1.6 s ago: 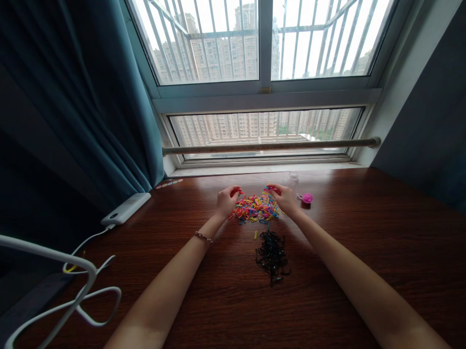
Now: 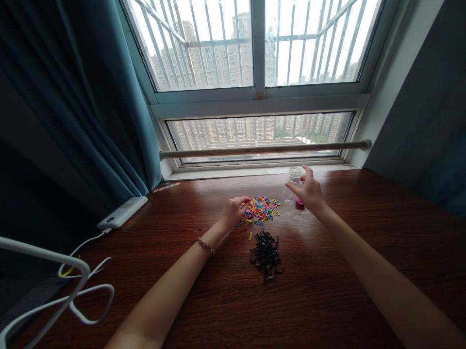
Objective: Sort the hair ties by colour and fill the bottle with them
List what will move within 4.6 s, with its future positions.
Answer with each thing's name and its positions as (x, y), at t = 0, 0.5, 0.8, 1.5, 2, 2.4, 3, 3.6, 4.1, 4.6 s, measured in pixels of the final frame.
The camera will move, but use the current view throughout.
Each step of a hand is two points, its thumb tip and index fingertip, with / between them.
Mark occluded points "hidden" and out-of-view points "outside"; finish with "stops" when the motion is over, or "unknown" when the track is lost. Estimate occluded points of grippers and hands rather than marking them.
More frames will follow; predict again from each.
clear plastic bottle: (293, 185) (306, 219) (305, 220) (263, 240) (232, 231) (225, 227) (232, 232) (228, 229) (232, 231) (234, 232)
left hand: (250, 203)/(253, 202) (260, 237)/(265, 237) (257, 245)/(263, 241) (258, 257)/(256, 235) (230, 244)/(226, 226) (223, 238)/(220, 223) (224, 240)/(225, 224) (224, 238)/(223, 223) (225, 240)/(226, 224) (227, 241)/(228, 224)
right hand: (287, 184)/(303, 167) (300, 217)/(312, 196) (300, 220)/(312, 199) (305, 269)/(315, 230) unknown

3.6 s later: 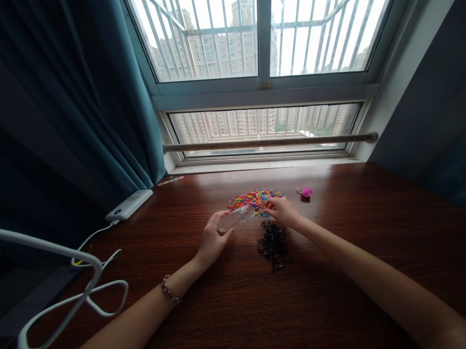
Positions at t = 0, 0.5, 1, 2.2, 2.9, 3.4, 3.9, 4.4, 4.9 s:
clear plastic bottle: (235, 219) (239, 221) (241, 222) (249, 228) (251, 232) (252, 230) (249, 227) (259, 221) (309, 213)
left hand: (231, 227)/(230, 213) (232, 230)/(233, 214) (234, 230)/(235, 215) (241, 237)/(242, 219) (251, 247)/(247, 227) (248, 243)/(246, 225) (247, 241)/(242, 223) (259, 242)/(253, 219) (276, 272)/(273, 230)
right hand: (264, 210)/(265, 207) (272, 241)/(270, 239) (280, 237)/(273, 229) (275, 213)/(273, 210) (274, 216)/(274, 214) (274, 219)/(272, 214) (278, 212)/(272, 210) (258, 235)/(257, 214) (305, 219)/(307, 204)

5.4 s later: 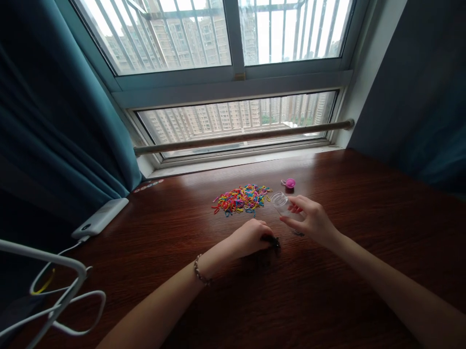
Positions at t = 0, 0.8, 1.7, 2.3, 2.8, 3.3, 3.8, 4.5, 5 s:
clear plastic bottle: (288, 211) (281, 221) (280, 223) (281, 220) (281, 221) (280, 221) (286, 211) (285, 214) (279, 216)
bunch of black hair ties: (271, 241) (258, 220) (260, 217) (264, 215) (265, 216) (272, 220) (296, 224) (296, 228) (289, 221)
left hand: (269, 246)/(273, 244) (263, 221)/(265, 218) (264, 218)/(262, 212) (262, 218)/(263, 212) (262, 217)/(259, 205) (262, 214)/(263, 208) (238, 270)/(244, 230) (260, 241)/(261, 241) (253, 214)/(251, 212)
right hand: (283, 219)/(283, 204) (282, 230)/(282, 218) (276, 234)/(278, 222) (278, 229)/(280, 217) (278, 232)/(277, 219) (278, 231)/(278, 217) (283, 217)/(285, 206) (282, 221)/(283, 208) (280, 227)/(280, 213)

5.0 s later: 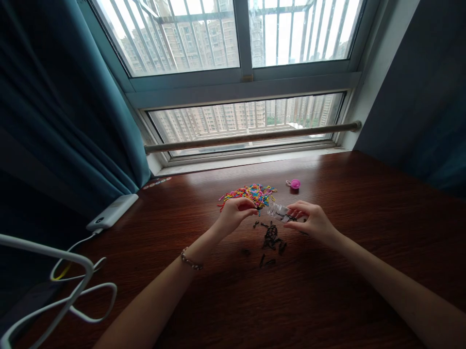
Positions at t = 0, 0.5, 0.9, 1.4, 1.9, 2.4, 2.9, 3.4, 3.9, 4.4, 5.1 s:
clear plastic bottle: (284, 214) (282, 222) (283, 221) (285, 220) (248, 204) (239, 208) (249, 207) (256, 210) (256, 210) (245, 201) (245, 203)
bunch of black hair ties: (295, 219) (292, 226) (293, 226) (296, 233) (248, 205) (237, 221) (241, 212) (247, 216) (249, 216) (245, 201) (245, 203)
left hand: (259, 212)/(256, 210) (268, 221)/(269, 219) (267, 218)/(267, 215) (271, 224)/(268, 203) (259, 215)/(256, 195) (246, 201)/(248, 196) (253, 220)/(255, 203) (262, 224)/(263, 202) (264, 223)/(265, 203) (254, 209)/(248, 192) (253, 210)/(248, 196)
right hand: (285, 225)/(285, 212) (282, 235)/(280, 221) (282, 232)/(281, 220) (283, 226)/(282, 215) (286, 255)/(269, 225) (270, 239)/(268, 238) (271, 214)/(272, 212) (271, 205)/(274, 206) (272, 203)/(272, 203) (272, 225)/(271, 213) (275, 226)/(273, 229)

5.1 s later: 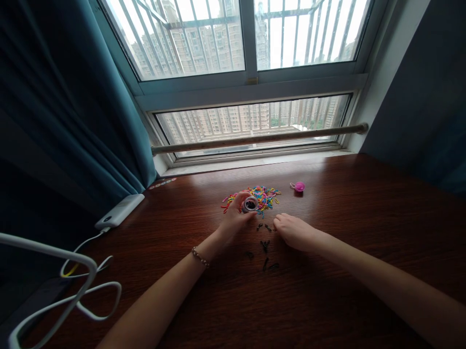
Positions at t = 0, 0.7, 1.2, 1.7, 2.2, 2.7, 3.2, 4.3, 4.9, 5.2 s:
clear plastic bottle: (250, 206) (257, 211) (243, 199) (243, 199) (246, 203) (260, 210) (259, 209) (280, 194) stops
bunch of black hair ties: (250, 206) (255, 212) (240, 204) (241, 205) (243, 206) (255, 212) (254, 214) (278, 206) stops
left hand: (258, 213)/(253, 198) (265, 220)/(264, 204) (254, 206)/(245, 192) (253, 205)/(245, 192) (253, 208)/(250, 195) (263, 218)/(263, 203) (266, 218)/(263, 201) (258, 252)/(262, 253) (268, 264)/(269, 266) (263, 252)/(265, 254)
right hand: (279, 229)/(277, 232) (269, 210)/(266, 211) (270, 227)/(267, 227) (263, 233)/(259, 238) (273, 249)/(269, 253) (272, 207)/(270, 205) (273, 206)/(266, 204) (279, 203)/(283, 190) stops

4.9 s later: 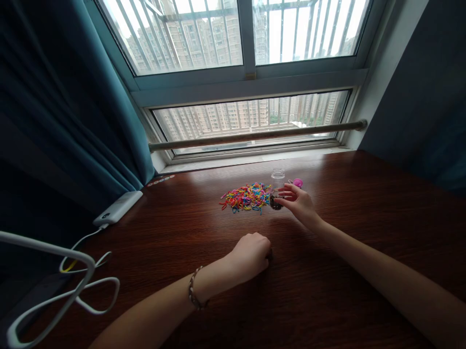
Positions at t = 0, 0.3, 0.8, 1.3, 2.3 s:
clear plastic bottle: (277, 190) (276, 192) (270, 198) (269, 204) (299, 185)
bunch of black hair ties: (276, 202) (277, 202) (277, 201) (276, 206) (297, 191)
left hand: (264, 259)/(265, 260) (259, 247)/(261, 249) (255, 208)/(255, 205) (255, 206)/(254, 201) (241, 203)/(243, 203)
right hand: (275, 199)/(280, 186) (275, 202)/(278, 186) (276, 206)/(271, 195) (274, 212)/(268, 198) (293, 193)/(303, 186)

